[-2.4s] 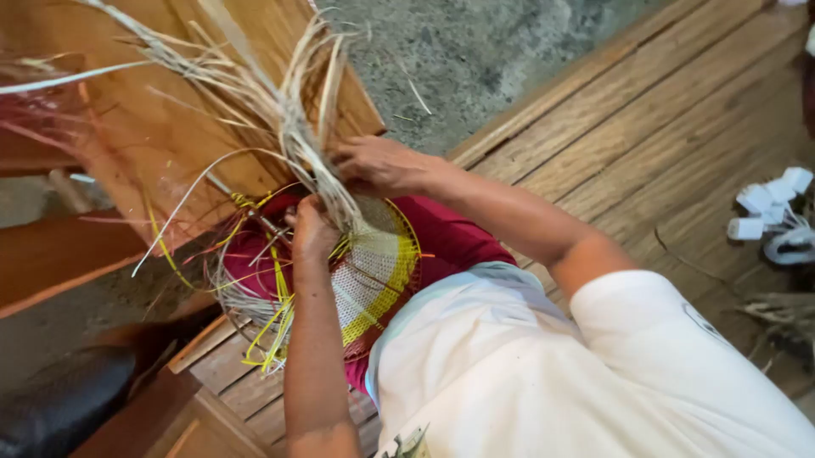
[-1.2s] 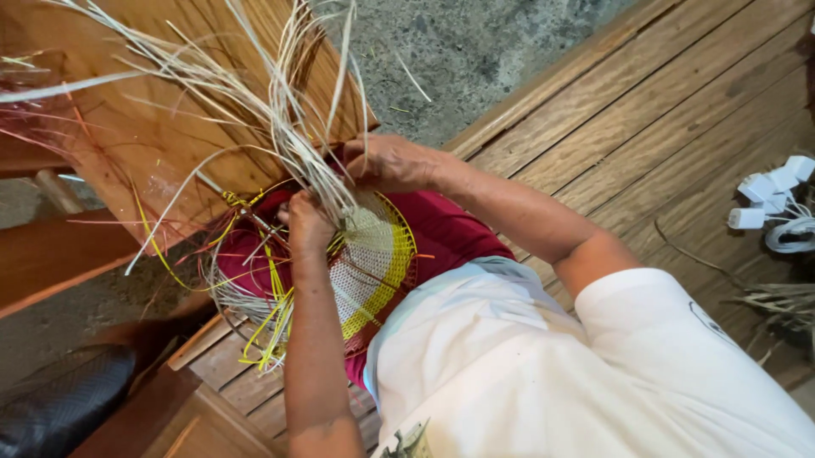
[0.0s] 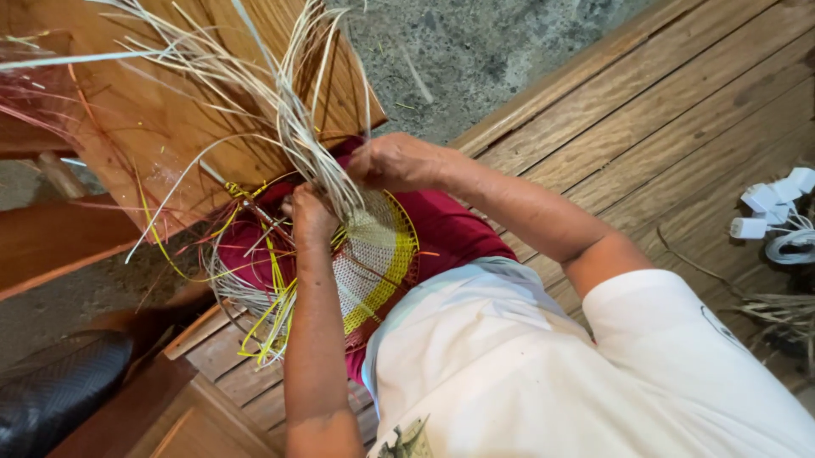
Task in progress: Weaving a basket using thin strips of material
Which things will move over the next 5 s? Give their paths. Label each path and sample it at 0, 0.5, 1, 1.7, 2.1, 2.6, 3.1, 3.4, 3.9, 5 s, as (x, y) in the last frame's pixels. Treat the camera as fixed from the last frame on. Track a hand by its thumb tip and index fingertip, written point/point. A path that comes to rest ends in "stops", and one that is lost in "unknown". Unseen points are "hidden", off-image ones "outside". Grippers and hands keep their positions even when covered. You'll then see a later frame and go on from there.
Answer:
round woven piece with loose cream, yellow and red strips: (363, 261) (361, 257) (365, 262) (344, 290) (328, 297) (322, 292) (342, 283) (344, 287) (350, 285) (337, 296)
left hand: (337, 191)/(331, 195) (318, 178)/(329, 179) (343, 194)/(334, 187) (354, 179)/(341, 172) (345, 179)/(332, 180) (274, 176)/(271, 168) (213, 172)/(207, 163) (167, 174)/(189, 181) (157, 276)/(137, 262) (298, 361)/(295, 362)
right hand: (363, 183)/(363, 185) (348, 175)/(349, 171) (327, 164)/(330, 158) (326, 233)/(323, 222) (321, 203)/(318, 203) (418, 243)/(415, 234) (497, 240)/(493, 234) (528, 263)/(530, 219) (640, 152)/(660, 142) (380, 192)/(373, 192)

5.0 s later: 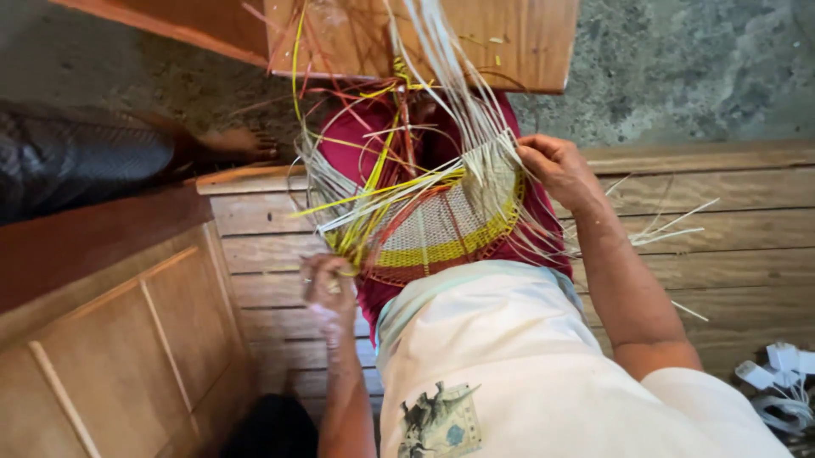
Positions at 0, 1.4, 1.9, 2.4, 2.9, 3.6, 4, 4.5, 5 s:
round woven piece with loose cream, yellow and red strips: (433, 223) (471, 212) (488, 205) (490, 204) (490, 207) (489, 206) (486, 204) (482, 205) (477, 208)
left hand: (349, 260)/(347, 259) (443, 197)/(436, 167) (490, 166)/(474, 162) (472, 154)/(432, 136) (517, 142)/(507, 122) (523, 115)/(511, 113) (501, 113)/(494, 104) (511, 118)/(508, 103) (478, 108)/(474, 102)
right hand: (520, 154)/(511, 150) (536, 172)/(526, 162) (540, 174)/(528, 167) (539, 172)/(529, 171) (540, 165)/(531, 161) (520, 144)/(512, 141) (511, 134)/(508, 126) (515, 116)/(502, 101) (505, 143)/(502, 133)

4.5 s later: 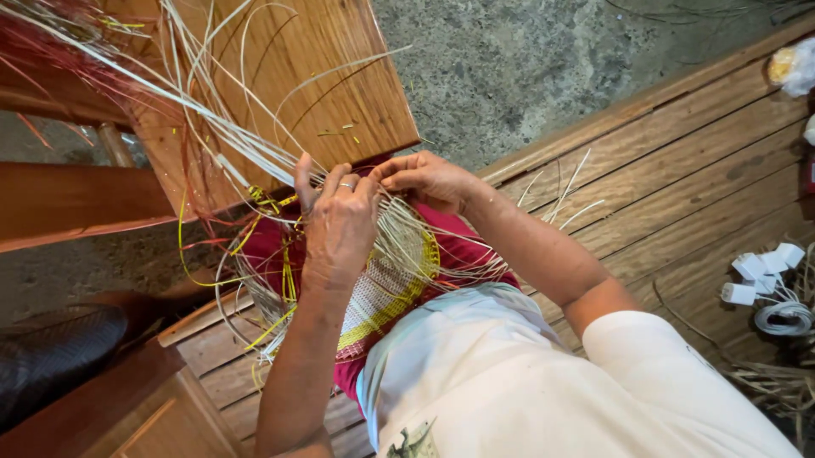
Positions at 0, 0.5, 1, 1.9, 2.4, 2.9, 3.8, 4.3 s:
round woven piece with loose cream, yellow and red strips: (379, 274) (376, 279) (376, 278) (380, 273) (381, 272) (384, 274) (406, 273) (412, 273)
left hand: (379, 191)/(372, 180) (348, 194)/(344, 191) (352, 187)/(351, 187) (381, 194)/(367, 174) (377, 198)/(369, 163) (378, 195)/(373, 169) (409, 192)/(398, 195) (411, 193)/(405, 201)
right hand: (388, 184)/(374, 175) (388, 209)/(382, 202) (387, 210)/(363, 176) (392, 182)/(381, 161) (466, 100)/(461, 93) (493, 124)/(503, 118) (403, 189)/(401, 187) (408, 218)/(405, 214)

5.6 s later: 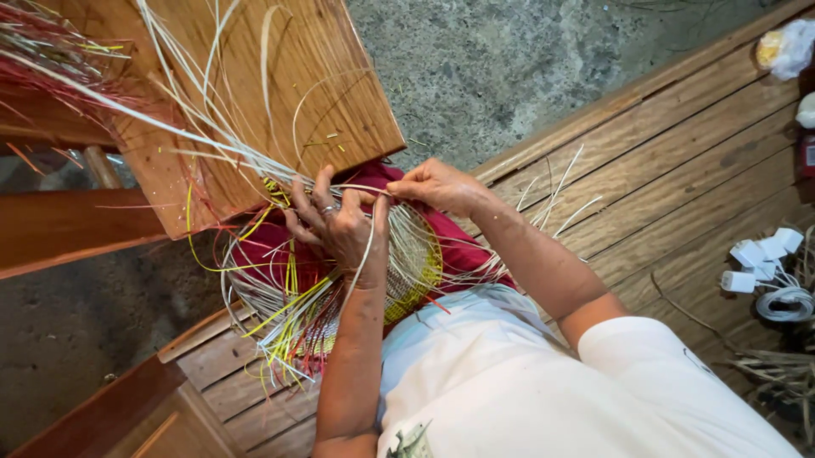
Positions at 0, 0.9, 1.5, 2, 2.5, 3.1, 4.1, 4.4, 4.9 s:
round woven piece with loose cream, yellow and red strips: (395, 267) (380, 276) (376, 275) (375, 279) (391, 275) (380, 275) (369, 276) (371, 280) (391, 270)
left hand: (385, 198)/(373, 202) (422, 197)/(391, 189) (416, 196)/(393, 189) (391, 196)/(390, 197) (379, 193)/(367, 192) (412, 192)/(383, 188) (314, 233)/(302, 226) (384, 191)/(384, 189) (381, 193)/(371, 191)
right hand: (394, 187)/(400, 201) (472, 122)/(464, 122) (413, 139)/(405, 134) (388, 179)/(389, 181) (395, 188)/(397, 193) (419, 156)/(412, 158) (341, 200)/(353, 174) (371, 179)/(372, 169) (392, 186)/(398, 195)

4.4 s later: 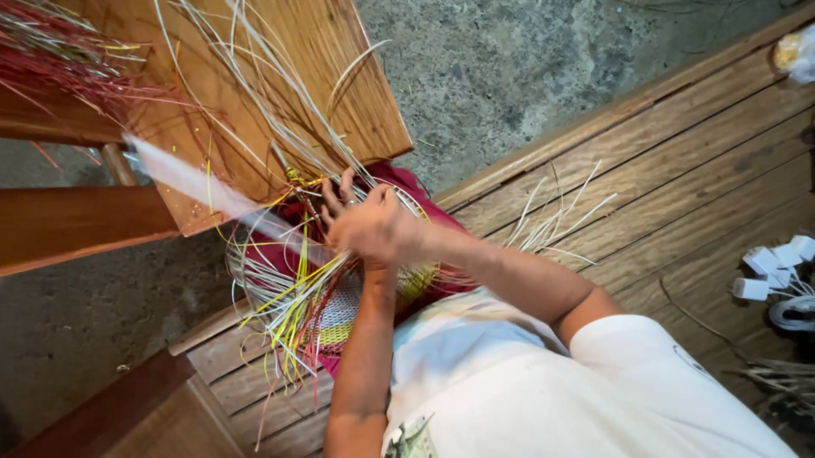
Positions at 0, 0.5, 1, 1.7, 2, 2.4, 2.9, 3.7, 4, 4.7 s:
round woven piece with loose cream, yellow and red strips: (372, 277) (392, 268) (379, 269) (387, 268) (382, 261) (382, 271) (374, 275) (386, 272) stops
left hand: (387, 190)/(387, 188) (384, 192)/(374, 190) (407, 187)/(371, 174) (392, 201)/(391, 203) (375, 229)/(378, 213) (387, 209)/(389, 207) (352, 208)/(349, 208) (395, 205)/(375, 192) (355, 210)/(332, 190) (365, 209)/(369, 203)
right hand: (374, 178)/(375, 168) (395, 186)/(401, 195) (405, 170)/(404, 171) (474, 78)/(465, 65) (338, 277)/(325, 275) (390, 186)/(386, 183) (381, 198)/(382, 190) (383, 183)/(383, 172) (390, 180)/(394, 169) (485, 86)/(488, 81)

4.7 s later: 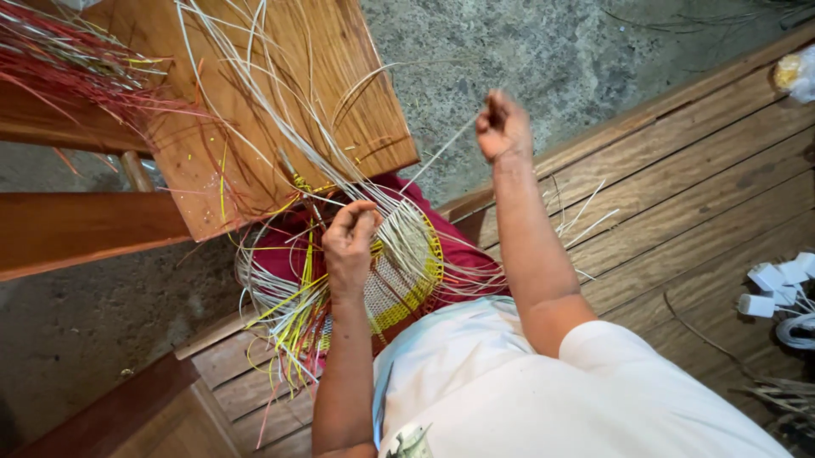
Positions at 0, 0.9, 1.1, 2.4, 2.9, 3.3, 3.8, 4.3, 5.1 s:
left hand: (372, 212)/(376, 206) (359, 210)/(355, 210) (360, 229)/(357, 230) (365, 248)/(364, 241) (362, 246)/(360, 240) (364, 246)/(363, 240) (365, 248)/(364, 241) (358, 243)/(358, 238) (358, 252)/(355, 247)
right hand: (491, 96)/(494, 92) (403, 215)/(392, 210) (406, 218)/(394, 214) (401, 201)/(398, 201) (401, 202)/(400, 201) (404, 203)/(400, 200) (399, 199)/(397, 200) stops

